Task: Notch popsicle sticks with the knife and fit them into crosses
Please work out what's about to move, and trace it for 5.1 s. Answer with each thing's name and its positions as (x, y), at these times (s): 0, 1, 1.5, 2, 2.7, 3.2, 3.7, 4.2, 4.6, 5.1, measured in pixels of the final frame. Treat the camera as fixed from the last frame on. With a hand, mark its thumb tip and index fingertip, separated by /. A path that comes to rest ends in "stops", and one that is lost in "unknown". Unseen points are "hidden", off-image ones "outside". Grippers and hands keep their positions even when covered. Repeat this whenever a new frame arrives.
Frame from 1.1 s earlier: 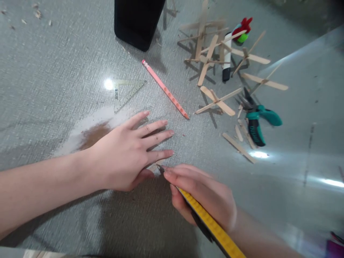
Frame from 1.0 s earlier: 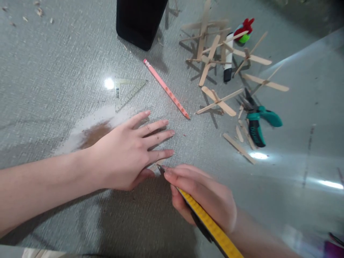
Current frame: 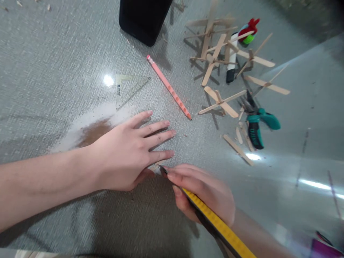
yellow and black utility knife: (212, 220) (212, 220) (204, 222) (211, 219) (205, 223) (212, 220) (206, 222) (216, 220) (232, 221) (232, 221)
left hand: (150, 170)/(172, 156) (150, 172)/(172, 156) (151, 171)/(171, 155) (150, 171)/(172, 156) (152, 170)/(172, 155) (151, 170)/(171, 155) (151, 171)/(172, 155) (153, 172)/(170, 152) (157, 158)/(164, 150) (156, 162)/(159, 161)
right hand: (179, 186)/(166, 177) (179, 185)/(166, 177) (178, 192)/(162, 181) (179, 185)/(165, 179) (177, 189)/(162, 180) (178, 183)/(166, 179) (176, 188)/(162, 179) (180, 184)/(170, 178) (185, 182)/(183, 171) (187, 184)/(178, 176)

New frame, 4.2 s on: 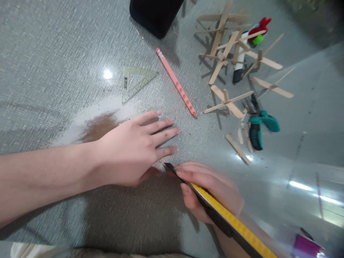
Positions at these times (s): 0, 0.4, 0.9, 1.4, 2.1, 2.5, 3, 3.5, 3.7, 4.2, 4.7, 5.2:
yellow and black utility knife: (222, 216) (238, 217) (237, 218) (231, 218) (223, 219) (213, 225) (222, 221) (220, 219) (221, 219) (216, 225) (222, 219) (220, 219)
single wooden popsicle stick: (159, 164) (157, 161) (165, 161) (165, 160) (166, 162) stops
left hand: (156, 168)/(174, 149) (162, 154)/(169, 146) (161, 158)/(163, 158) (164, 156)/(160, 158) (163, 158)/(156, 161) (166, 156)/(153, 161) stops
right hand: (184, 181)/(175, 175) (189, 179)/(189, 168) (191, 181)/(183, 173) (185, 179)/(180, 174) (182, 180)/(174, 177) (177, 183)/(169, 178) (183, 182)/(176, 181) (181, 179)/(176, 177) (181, 177)/(176, 176) (179, 182)/(171, 178) (182, 179)/(176, 178) (180, 179)/(173, 177)

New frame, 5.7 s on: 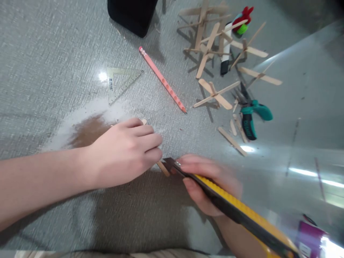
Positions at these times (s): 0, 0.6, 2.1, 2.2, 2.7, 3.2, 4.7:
yellow and black utility knife: (230, 207) (234, 205) (210, 218) (209, 219) (215, 211) stops
left hand: (155, 152)/(149, 157) (153, 156)/(152, 159) (153, 165)/(144, 165) (153, 165)/(143, 166) (150, 164)/(139, 167) (149, 165)/(138, 169) (151, 162)/(139, 166)
right hand: (185, 179)/(180, 172) (183, 176)/(181, 167) (170, 184)/(162, 178) (170, 184)/(160, 180) (174, 178)/(168, 172) (175, 179)/(167, 173) (176, 179)/(169, 175)

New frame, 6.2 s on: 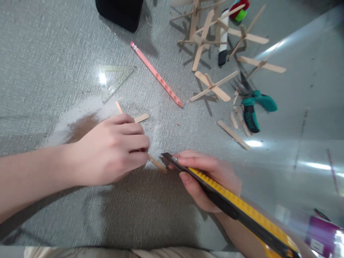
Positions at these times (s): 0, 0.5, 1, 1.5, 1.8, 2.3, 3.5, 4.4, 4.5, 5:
yellow and black utility knife: (230, 205) (233, 204) (233, 203) (226, 208) (219, 203) hidden (210, 218) (195, 218) stops
left hand: (146, 158)/(145, 160) (150, 159)/(145, 158) (148, 156)/(142, 156) (148, 156)/(143, 155) (150, 164)/(144, 167) (145, 168)/(166, 151) stops
right hand: (181, 174)/(178, 165) (183, 174)/(180, 164) (184, 171)/(182, 162) (179, 173)/(174, 165) (174, 172)/(171, 164) unknown

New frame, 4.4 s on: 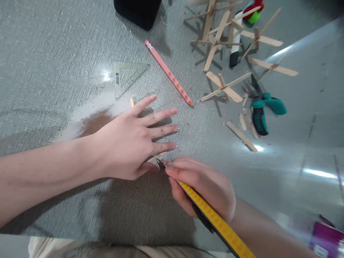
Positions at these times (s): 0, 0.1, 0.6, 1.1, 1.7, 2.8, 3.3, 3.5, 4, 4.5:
yellow and black utility knife: (210, 214) (208, 215) (209, 216) (213, 214) (210, 219) (204, 218) (206, 217) (214, 217) (232, 217) (224, 211)
single wooden popsicle stick: (154, 159) (154, 159) (154, 159) (155, 159) (154, 159) (155, 158) (155, 158) (155, 159) (162, 158) (160, 159)
left hand: (156, 165)/(173, 148) (156, 165)/(173, 148) (156, 167)/(173, 149) (157, 167)/(174, 149) (157, 165)/(173, 148) (155, 166)/(173, 148) (155, 166)/(173, 148) (156, 168)/(174, 148) (158, 153)/(145, 158) (159, 152)/(152, 158)
right hand: (172, 179)/(163, 175) (172, 180)/(163, 176) (174, 182)/(164, 176) (174, 178)/(163, 174) (173, 184)/(163, 178) (171, 181)/(162, 178) (171, 181)/(161, 174) (176, 181)/(166, 175) (188, 178)/(180, 174) (179, 177)/(172, 175)

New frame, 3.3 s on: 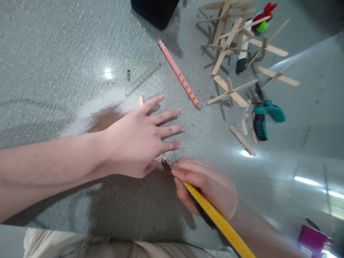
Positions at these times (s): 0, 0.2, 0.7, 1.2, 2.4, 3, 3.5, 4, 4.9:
yellow and black utility knife: (213, 215) (221, 215) (240, 215) (230, 210) (245, 208) (257, 209) (234, 203) (232, 199) (228, 204)
single wooden popsicle stick: (160, 156) (160, 158) (168, 156) (166, 158) (167, 164) (162, 161) (158, 158) stops
left hand: (160, 164)/(178, 147) (160, 167)/(179, 147) (165, 152)/(150, 156) (167, 150)/(158, 156) (166, 160)/(158, 159) (164, 164)/(174, 153) (163, 159)/(165, 157) (157, 167)/(165, 157) (158, 166)/(160, 159)
right hand: (177, 180)/(169, 172) (182, 179)/(174, 173) (194, 177)/(188, 173) (185, 176)/(180, 174) (194, 175)/(191, 168) (199, 176)/(199, 169) (186, 174)/(181, 170) (181, 172)/(177, 169) (179, 173)/(173, 170)

